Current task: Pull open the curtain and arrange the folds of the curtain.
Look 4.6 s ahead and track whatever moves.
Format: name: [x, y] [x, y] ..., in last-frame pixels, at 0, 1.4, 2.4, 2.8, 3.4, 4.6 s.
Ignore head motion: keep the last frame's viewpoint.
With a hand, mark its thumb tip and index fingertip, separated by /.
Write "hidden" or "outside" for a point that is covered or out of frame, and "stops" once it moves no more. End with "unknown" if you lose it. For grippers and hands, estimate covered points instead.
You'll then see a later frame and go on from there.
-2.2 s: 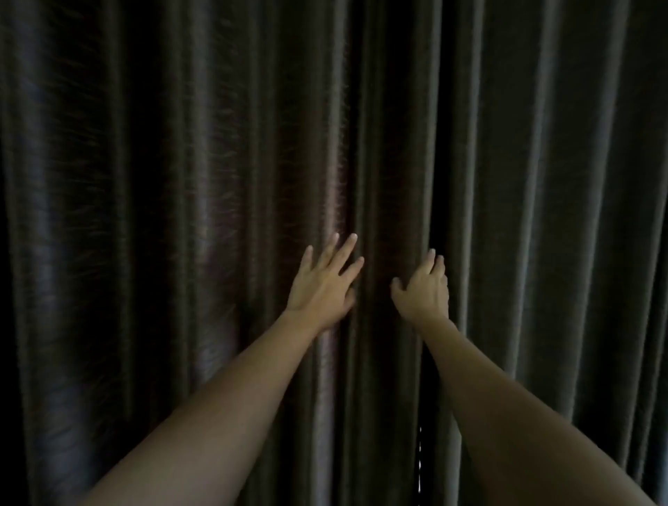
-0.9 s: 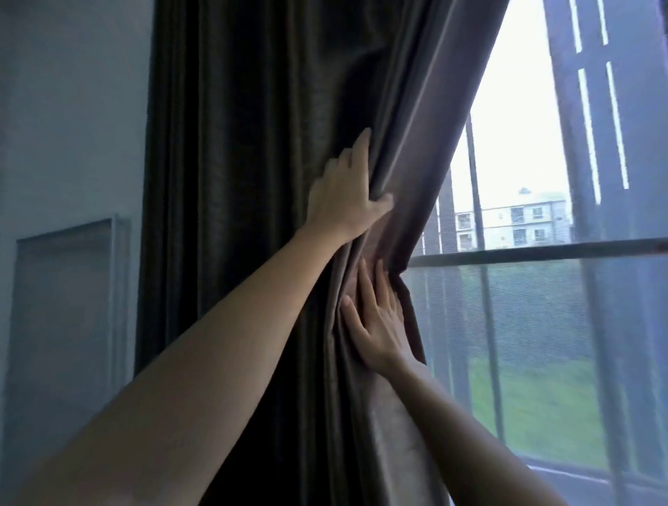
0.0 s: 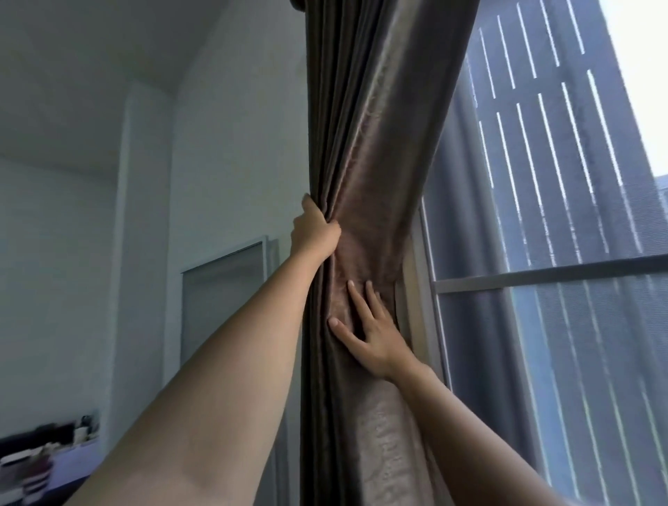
brown pleated curtain panel: [360, 245] outside hidden hidden hidden hidden

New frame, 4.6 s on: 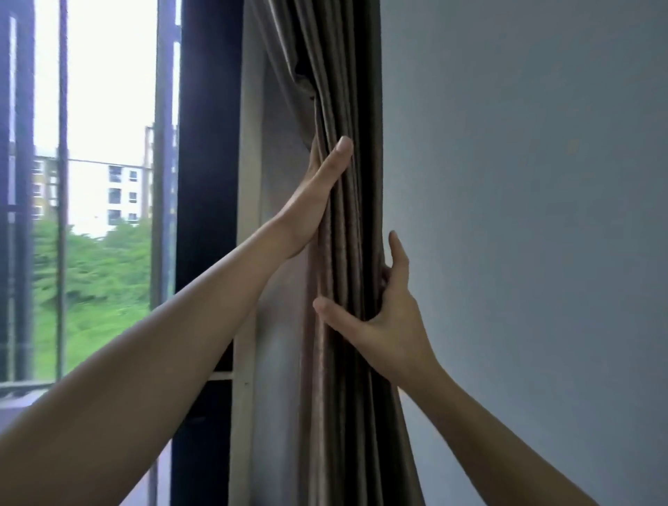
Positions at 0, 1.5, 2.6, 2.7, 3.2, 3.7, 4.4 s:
brown pleated curtain panel: [350, 250] [123, 372] [218, 486] [210, 502] outside outside outside
left hand: [359, 141]/[356, 152] [16, 370]/[11, 421] [175, 448]/[153, 480] [168, 456]/[152, 489] [149, 485]/[161, 497] [163, 479]/[143, 505] outside/[203, 496]
right hand: [317, 302]/[388, 223] outside/[35, 466] outside outside outside outside outside

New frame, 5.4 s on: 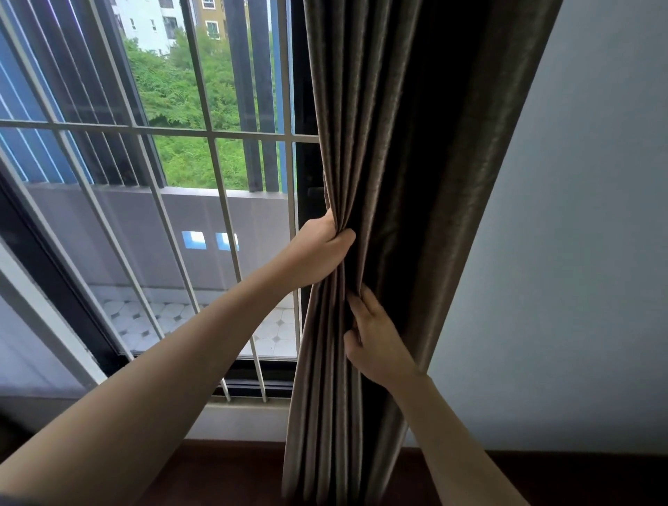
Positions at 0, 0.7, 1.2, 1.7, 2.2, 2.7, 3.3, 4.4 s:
brown pleated curtain panel: [397, 235] [398, 243] [375, 226] [381, 222] [369, 214] [365, 211] [444, 234] [509, 230]
brown fabric curtain tieback: hidden hidden hidden [386, 304] [386, 304] [386, 304] [386, 304] [382, 337]
left hand: [343, 229]/[347, 232] [361, 233]/[362, 210] [363, 236]/[369, 203] [373, 237]/[368, 241] [348, 232]/[352, 240] [351, 229]/[362, 216] [368, 260]/[380, 237] [416, 320]/[390, 307]
right hand: [350, 328]/[340, 286] [425, 250]/[466, 214] [373, 311]/[360, 290] [358, 308]/[348, 272] [413, 184]/[372, 183] [371, 234]/[354, 224] [417, 285]/[419, 264] [477, 277]/[480, 267]

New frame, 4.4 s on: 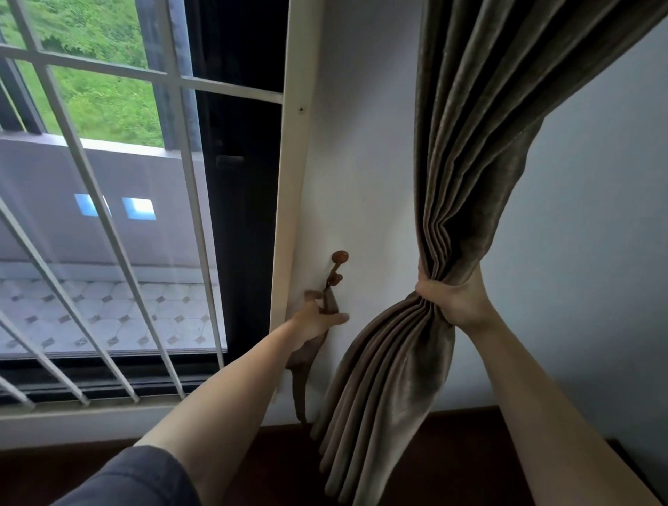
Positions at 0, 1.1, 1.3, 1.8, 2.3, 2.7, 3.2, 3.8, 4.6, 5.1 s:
brown pleated curtain panel: [454, 230] [326, 220] [324, 220] [294, 203] [304, 198] [295, 198] [298, 218] [296, 231] [299, 229] [296, 225]
brown fabric curtain tieback: [310, 339] [190, 306] [185, 308] [269, 357] [309, 321] [342, 326] [339, 311] [291, 330] [293, 329] [289, 323]
left hand: [348, 316]/[322, 299] [223, 278]/[201, 286] [223, 286]/[208, 292] [310, 312]/[290, 326] [310, 311]/[292, 293] [324, 282]/[263, 246] [321, 284]/[280, 267] [280, 311]/[286, 272] [282, 288]/[280, 292] [265, 277]/[267, 284]
right hand: [416, 284]/[420, 270] [297, 259]/[303, 252] [293, 258]/[300, 248] [255, 220]/[285, 196] [267, 216]/[269, 221] [256, 233]/[252, 236] [335, 278]/[328, 271] [296, 342]/[297, 288] [263, 335]/[290, 286] [270, 334]/[293, 280]

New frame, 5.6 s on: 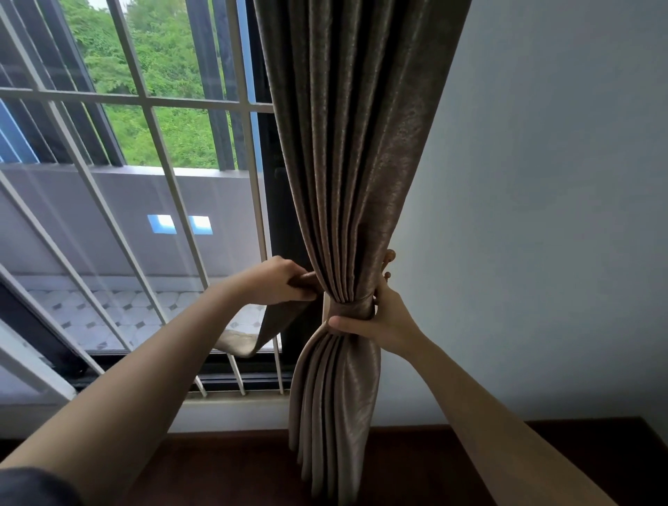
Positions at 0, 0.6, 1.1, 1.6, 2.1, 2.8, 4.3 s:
brown fabric curtain tieback: [329, 305] [345, 307] [343, 306] [340, 301] [337, 301] [331, 296] [367, 288]
left hand: [313, 297]/[313, 292] [331, 289]/[331, 269] unknown
right hand: [331, 319]/[349, 272] [327, 318]/[353, 278] [329, 317]/[360, 269] [330, 313]/[357, 259] [329, 315]/[348, 268] [328, 310]/[360, 268] [385, 294]/[372, 270]

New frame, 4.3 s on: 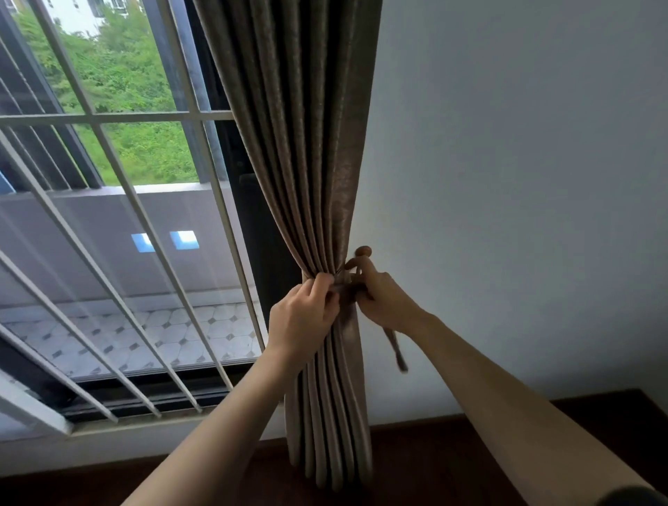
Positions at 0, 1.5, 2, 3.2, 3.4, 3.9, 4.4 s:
brown pleated curtain panel: [318, 219] [296, 217] [306, 213] [316, 229] stops
brown fabric curtain tieback: [342, 287] [317, 292] [318, 294] [336, 308] [334, 310] [332, 304] [331, 303]
left hand: [337, 297]/[331, 288] [287, 277]/[277, 266] [297, 285]/[287, 274] [313, 306]/[317, 305] [305, 305]/[313, 309] [299, 284]/[310, 294] [297, 299]/[304, 301]
right hand: [362, 291]/[347, 268] [370, 273]/[364, 266] [361, 280]/[364, 276] [368, 302]/[359, 310] [362, 312]/[353, 314] [348, 305]/[344, 309] [333, 328]/[331, 314]

